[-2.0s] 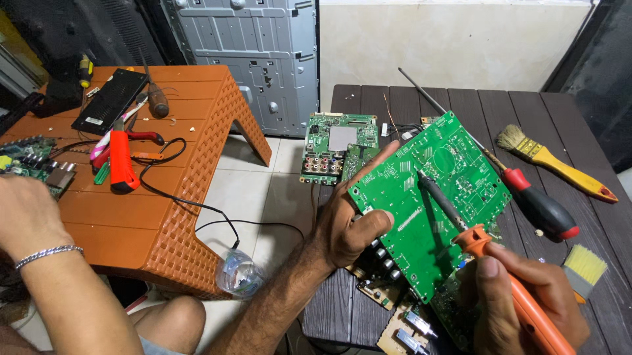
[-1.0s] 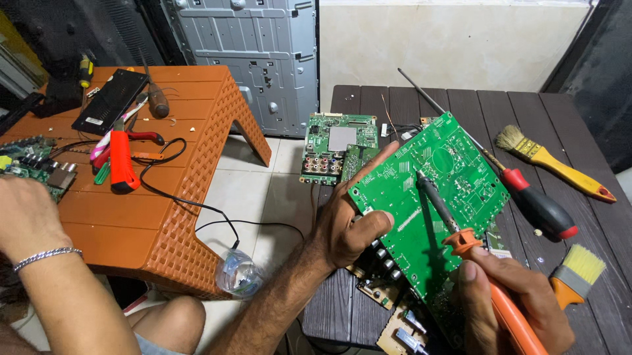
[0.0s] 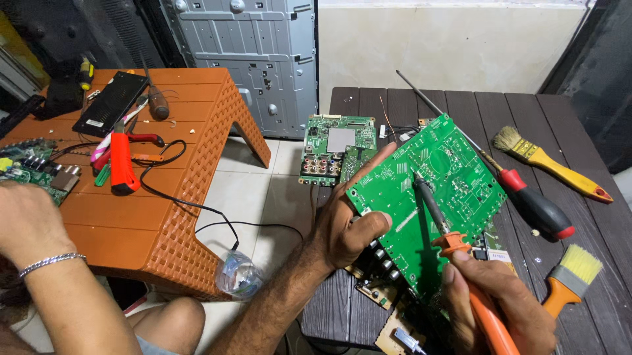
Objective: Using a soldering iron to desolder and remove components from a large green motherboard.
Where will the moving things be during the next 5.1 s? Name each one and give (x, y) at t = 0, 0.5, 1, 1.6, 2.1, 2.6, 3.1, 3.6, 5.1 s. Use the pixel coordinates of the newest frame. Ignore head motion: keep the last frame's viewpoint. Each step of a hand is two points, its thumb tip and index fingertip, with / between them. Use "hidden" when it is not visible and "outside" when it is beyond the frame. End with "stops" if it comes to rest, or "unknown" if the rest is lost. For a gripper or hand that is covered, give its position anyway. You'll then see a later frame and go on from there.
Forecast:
orange soldering iron: (462, 260) (460, 260) (461, 259) (474, 259) (473, 257) (477, 259) (476, 259) (474, 260) (568, 167)
right hand: (448, 267)/(451, 259) (446, 267)/(450, 259) (449, 266)/(456, 263) (469, 273)/(479, 257) (469, 272)/(479, 258) (478, 269)/(485, 254) (475, 268)/(483, 256) (470, 270)/(478, 259) (597, 191)/(579, 159)

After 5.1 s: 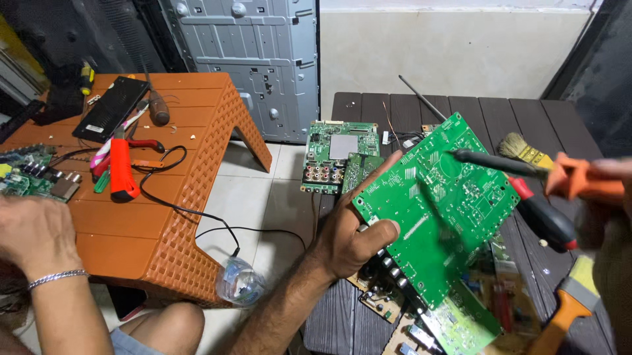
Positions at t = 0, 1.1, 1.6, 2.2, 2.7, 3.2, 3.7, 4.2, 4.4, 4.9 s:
orange soldering iron: (578, 177) (542, 152) (538, 153) (537, 154) (536, 156) (538, 158) (543, 157) (538, 158) stops
right hand: (608, 203)/(588, 169) (578, 111)/(575, 123) (562, 114)/(560, 136) (556, 125)/(550, 153) (554, 134)/(548, 156) (553, 135)/(553, 159) (564, 130)/(565, 155) (558, 134)/(557, 157) (560, 133)/(561, 157) (556, 132)/(556, 157)

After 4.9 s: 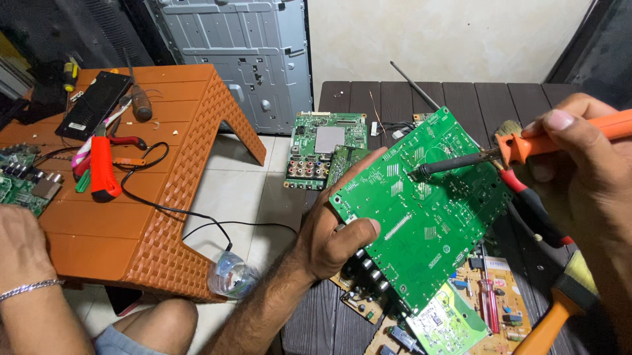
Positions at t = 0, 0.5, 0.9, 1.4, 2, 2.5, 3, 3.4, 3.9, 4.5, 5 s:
large green motherboard: (421, 207) (422, 210) (422, 210) (421, 210) (422, 211) (422, 213) (421, 212) (421, 213) (420, 212) (421, 212) (425, 220)
orange soldering iron: (527, 146) (524, 146) (522, 148) (521, 149) (521, 149) (520, 150) (519, 150) (518, 150) (518, 150) (518, 152) (539, 157)
left hand: (370, 228)/(386, 152) (370, 227)/(385, 153) (371, 230)/(385, 154) (372, 228)/(384, 155) (375, 229)/(381, 155) (376, 228)/(379, 154) (377, 229)/(378, 154) (376, 228)/(377, 155) (378, 228)/(378, 155) (378, 227)/(378, 155) (379, 244)/(385, 156)
right hand: (549, 117)/(549, 144) (539, 115)/(552, 146) (538, 117)/(541, 144) (537, 118)/(539, 142) (535, 118)/(546, 144) (535, 119)/(547, 144) (531, 120)/(542, 146) (532, 119)/(543, 145) (533, 119)/(546, 146) (534, 119)/(546, 146) (560, 123)/(565, 153)

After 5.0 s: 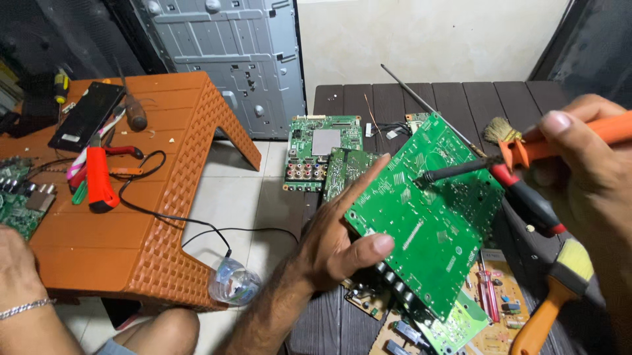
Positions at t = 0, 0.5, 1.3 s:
large green motherboard: (427, 214) (432, 227) (463, 201)
orange soldering iron: (529, 151) (491, 264) (594, 248)
left hand: (384, 239)/(384, 155) (381, 216)/(383, 160) (396, 290)/(397, 196)
right hand: (547, 117)/(553, 145) (483, 292)/(483, 261) (516, 259)/(604, 232)

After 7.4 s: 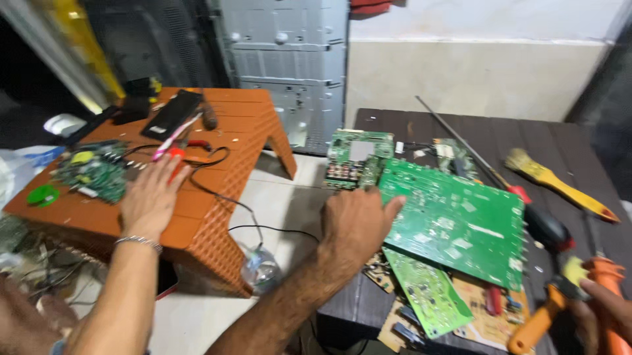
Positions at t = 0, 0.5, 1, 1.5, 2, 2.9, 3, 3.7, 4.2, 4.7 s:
large green motherboard: (451, 223) (448, 220) (448, 218) (443, 215) (493, 209) (565, 332) (570, 326) (572, 328) (567, 322) (573, 308)
orange soldering iron: (602, 274) (606, 298) outside outside outside outside outside outside outside outside
left hand: (408, 205)/(371, 210) (373, 187)/(352, 207) (378, 213)/(361, 228) (383, 217)/(369, 223) (415, 231)/(410, 226) outside/(477, 354) outside outside/(465, 347) outside/(464, 338) (426, 303)/(431, 328)
right hand: (595, 304)/(591, 288) (582, 313)/(576, 290) outside (629, 319)/outside (622, 316)/(626, 297) outside outside outside outside outside

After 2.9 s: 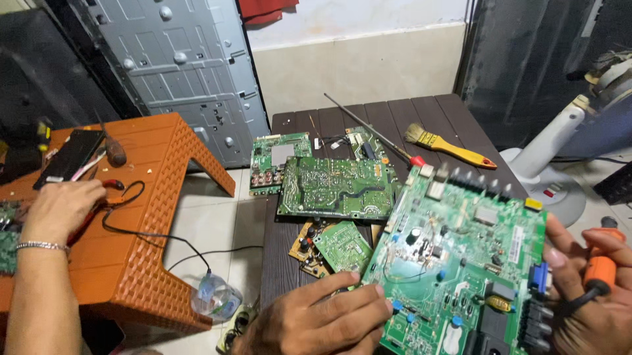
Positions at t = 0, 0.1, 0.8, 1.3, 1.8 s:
large green motherboard: (457, 268) (458, 262) (460, 263) (456, 260) (453, 247)
orange soldering iron: (600, 264) (608, 267) (606, 268) (606, 268) (589, 245)
left hand: (377, 334)/(386, 310) (376, 337)/(384, 314) (369, 328)/(379, 307) (364, 322)/(380, 299) (340, 279)/(347, 299)
right hand: (552, 250)/(586, 236) (554, 251)/(590, 234) (559, 260)/(590, 238) (555, 264)/(586, 239) (544, 239)/(577, 211)

